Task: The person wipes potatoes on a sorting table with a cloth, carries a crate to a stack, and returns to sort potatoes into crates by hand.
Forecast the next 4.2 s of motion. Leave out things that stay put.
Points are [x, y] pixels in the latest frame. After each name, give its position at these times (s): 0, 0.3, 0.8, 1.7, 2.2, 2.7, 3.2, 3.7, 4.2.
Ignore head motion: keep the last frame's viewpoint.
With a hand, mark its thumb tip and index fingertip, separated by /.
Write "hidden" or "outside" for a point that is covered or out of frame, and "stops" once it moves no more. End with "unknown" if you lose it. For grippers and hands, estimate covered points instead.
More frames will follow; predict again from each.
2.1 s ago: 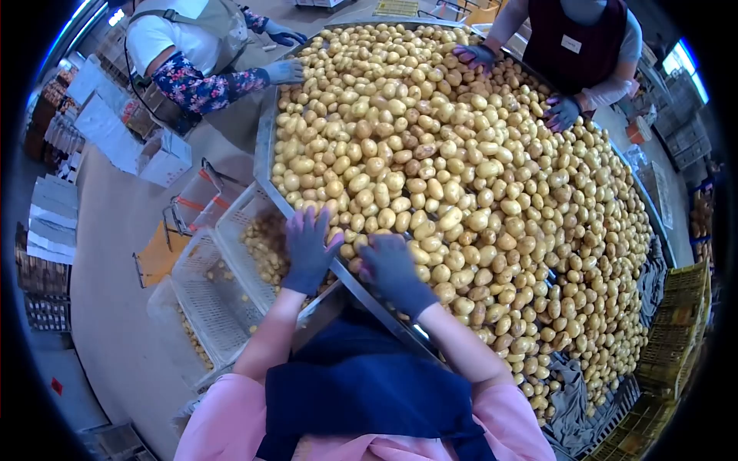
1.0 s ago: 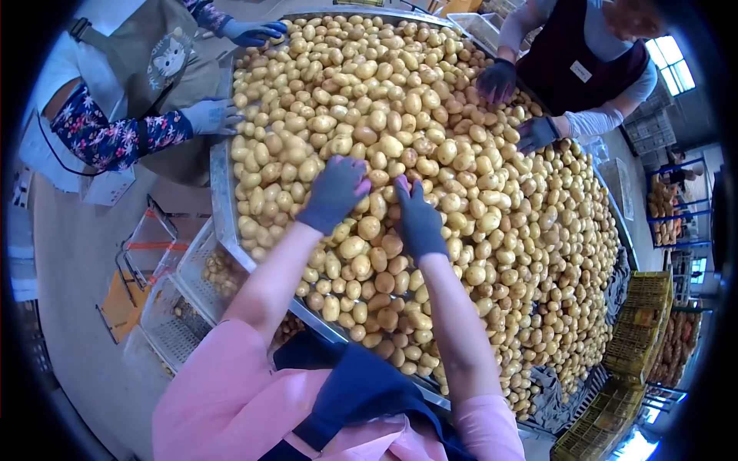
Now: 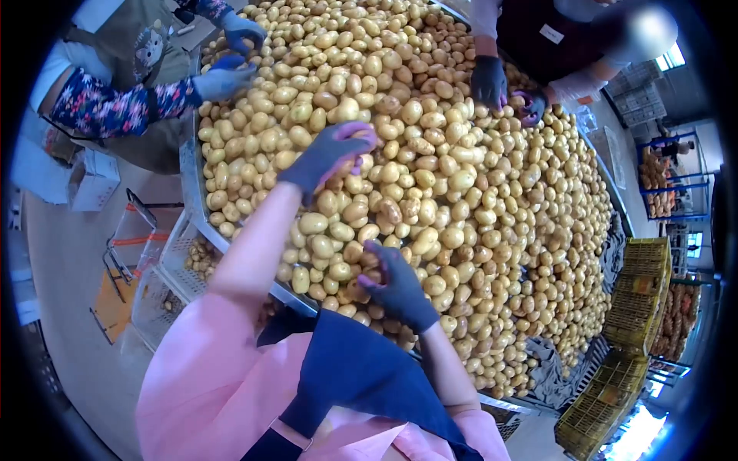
handful of potatoes: [344, 165] [277, 281] [205, 297] hidden hidden hidden hidden hidden hidden
handful of potatoes: hidden hidden hidden hidden hidden hidden hidden [492, 262] [367, 297]
left hand: [363, 144]/[369, 136] [262, 262]/[302, 253] [186, 281]/[206, 278] [196, 251]/[198, 239] [302, 253]/[314, 244] [232, 286]/[226, 268] [353, 241]/[357, 222] [437, 263]/[444, 246] [336, 268]/[363, 265]
right hand: [365, 275]/[371, 242] [314, 285]/[319, 243] [380, 221]/[375, 210] [363, 157]/[357, 154] [376, 206]/[370, 195] [344, 295]/[336, 269] [466, 335]/[473, 322] [492, 277]/[493, 268] [406, 303]/[413, 288]

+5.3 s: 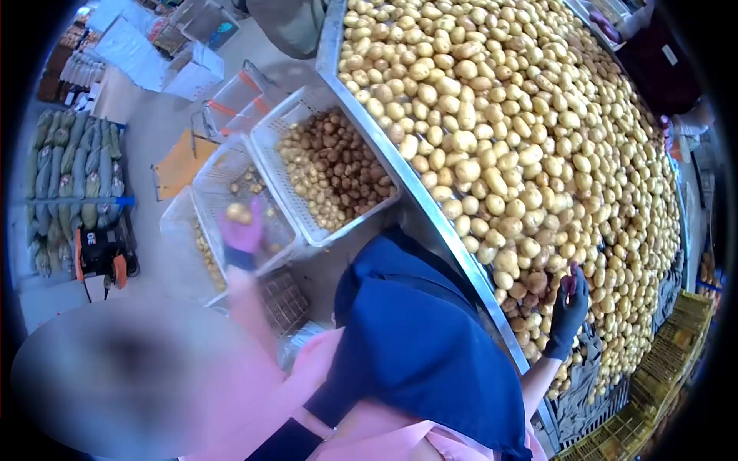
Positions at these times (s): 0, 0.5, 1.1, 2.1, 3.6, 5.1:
left hand: [228, 203]/[241, 194] [480, 223]/[489, 206] [518, 140]/[521, 121] [369, 145]/[385, 146] [538, 200]/[542, 199] [297, 141]/[309, 135]
right hand: [565, 282]/[573, 265] [567, 310]/[578, 299] [563, 280]/[569, 269] [557, 245]/[557, 234] [581, 286]/[583, 277] [490, 210]/[493, 185]

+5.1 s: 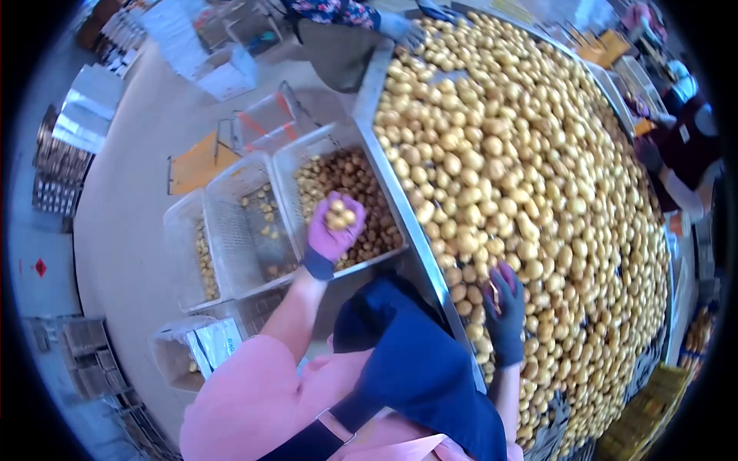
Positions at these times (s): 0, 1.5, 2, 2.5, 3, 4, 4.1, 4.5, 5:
empty white plastic crate: hidden outside outside outside outside outside outside outside [142, 364]
left hand: [322, 195]/[333, 192] outside outside outside outside outside outside outside [182, 411]/[176, 392]
right hand: [486, 292]/[493, 272] outside outside outside outside outside outside unknown

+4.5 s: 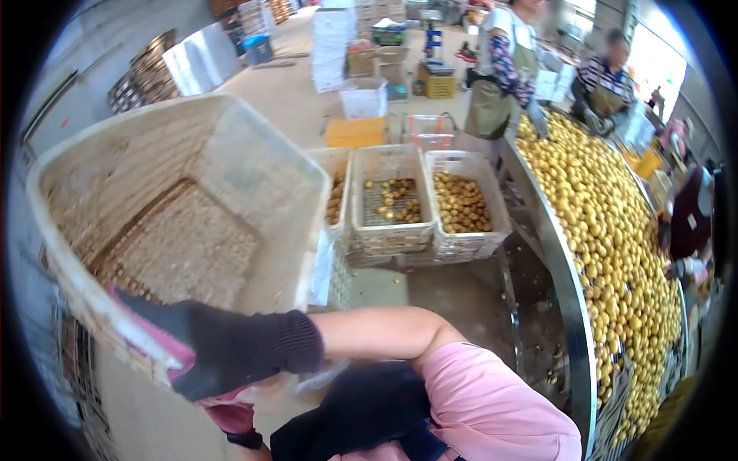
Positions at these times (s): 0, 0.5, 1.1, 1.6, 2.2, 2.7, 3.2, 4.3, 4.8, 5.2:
white plastic crate of potatoes: [464, 205] [464, 205] [464, 205] [464, 205] [464, 205] [454, 204] [467, 206] [474, 247] [471, 247] [473, 268]
empty white plastic crate: [184, 230] [370, 124] [384, 144] [371, 142] [378, 150] stops
left hand: [201, 393]/[212, 373] [320, 210]/[323, 197] [313, 167]/[328, 177] [326, 169]/[333, 171] [370, 224]/[370, 226] [437, 223]/[434, 225] [456, 210]/[451, 213] [471, 212]/[467, 213] [472, 218]/[468, 219] [482, 232]/[478, 232]
right hand: [185, 389]/[119, 286] [344, 136]/[349, 97] [409, 166]/[410, 162] [399, 159]/[397, 160] [475, 228]/[472, 235] [458, 242]/[451, 243] [471, 235]/[468, 236] [474, 284]/[472, 286] [480, 285]/[474, 291] [471, 303]/[466, 306]

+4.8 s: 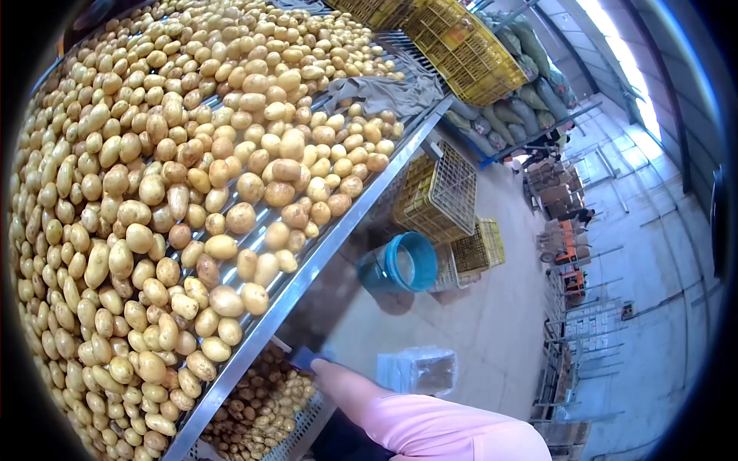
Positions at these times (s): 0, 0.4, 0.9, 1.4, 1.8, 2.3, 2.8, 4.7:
white plastic crate of potatoes: [263, 409] [284, 389] [389, 347] [548, 330] [549, 338] [550, 325] [530, 319] [542, 365]
left hand: [246, 442]/[245, 442] [251, 422]/[250, 423] [317, 356]/[315, 360] [536, 281]/[526, 281] [527, 270]/[525, 268] [535, 261]/[531, 258] [532, 277]/[526, 277] [555, 348]/[553, 348]
right hand: [281, 361]/[286, 358] [320, 356]/[319, 355] [444, 346]/[438, 349] [551, 371]/[546, 376] [553, 381]/[548, 384] [561, 376]/[555, 379] [563, 366]/[553, 369] [544, 392]/[542, 392]

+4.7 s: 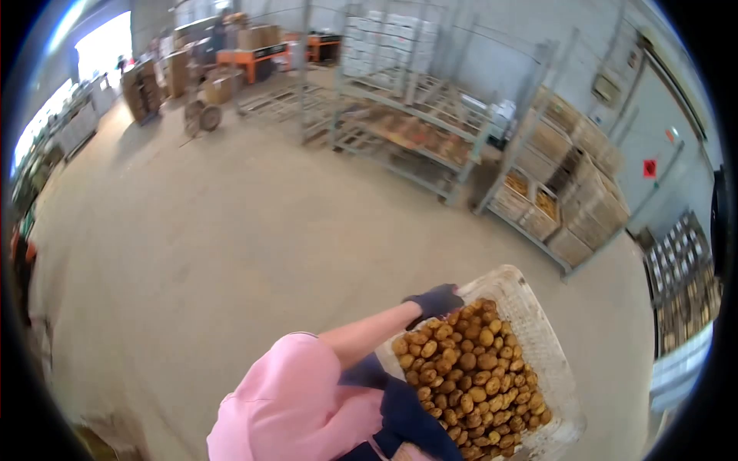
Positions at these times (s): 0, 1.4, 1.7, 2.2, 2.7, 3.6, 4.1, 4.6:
white plastic crate of potatoes: [475, 375] [514, 361] [520, 348] [538, 301] [546, 288] [545, 300] [558, 342] hidden
left hand: [469, 300]/[464, 301] [507, 284]/[498, 283] [513, 275]/[506, 274] [526, 250]/[517, 252] [525, 231]/[519, 232] [529, 329]/[519, 329] [541, 362]/[537, 365] [566, 419]/[561, 418]
right hand: [535, 453]/[526, 455] [575, 419]/[569, 423] [582, 404]/[576, 410] [583, 369]/[583, 368] [588, 348]/[588, 347] [576, 339]/[563, 348] [622, 436]/[612, 443] outside

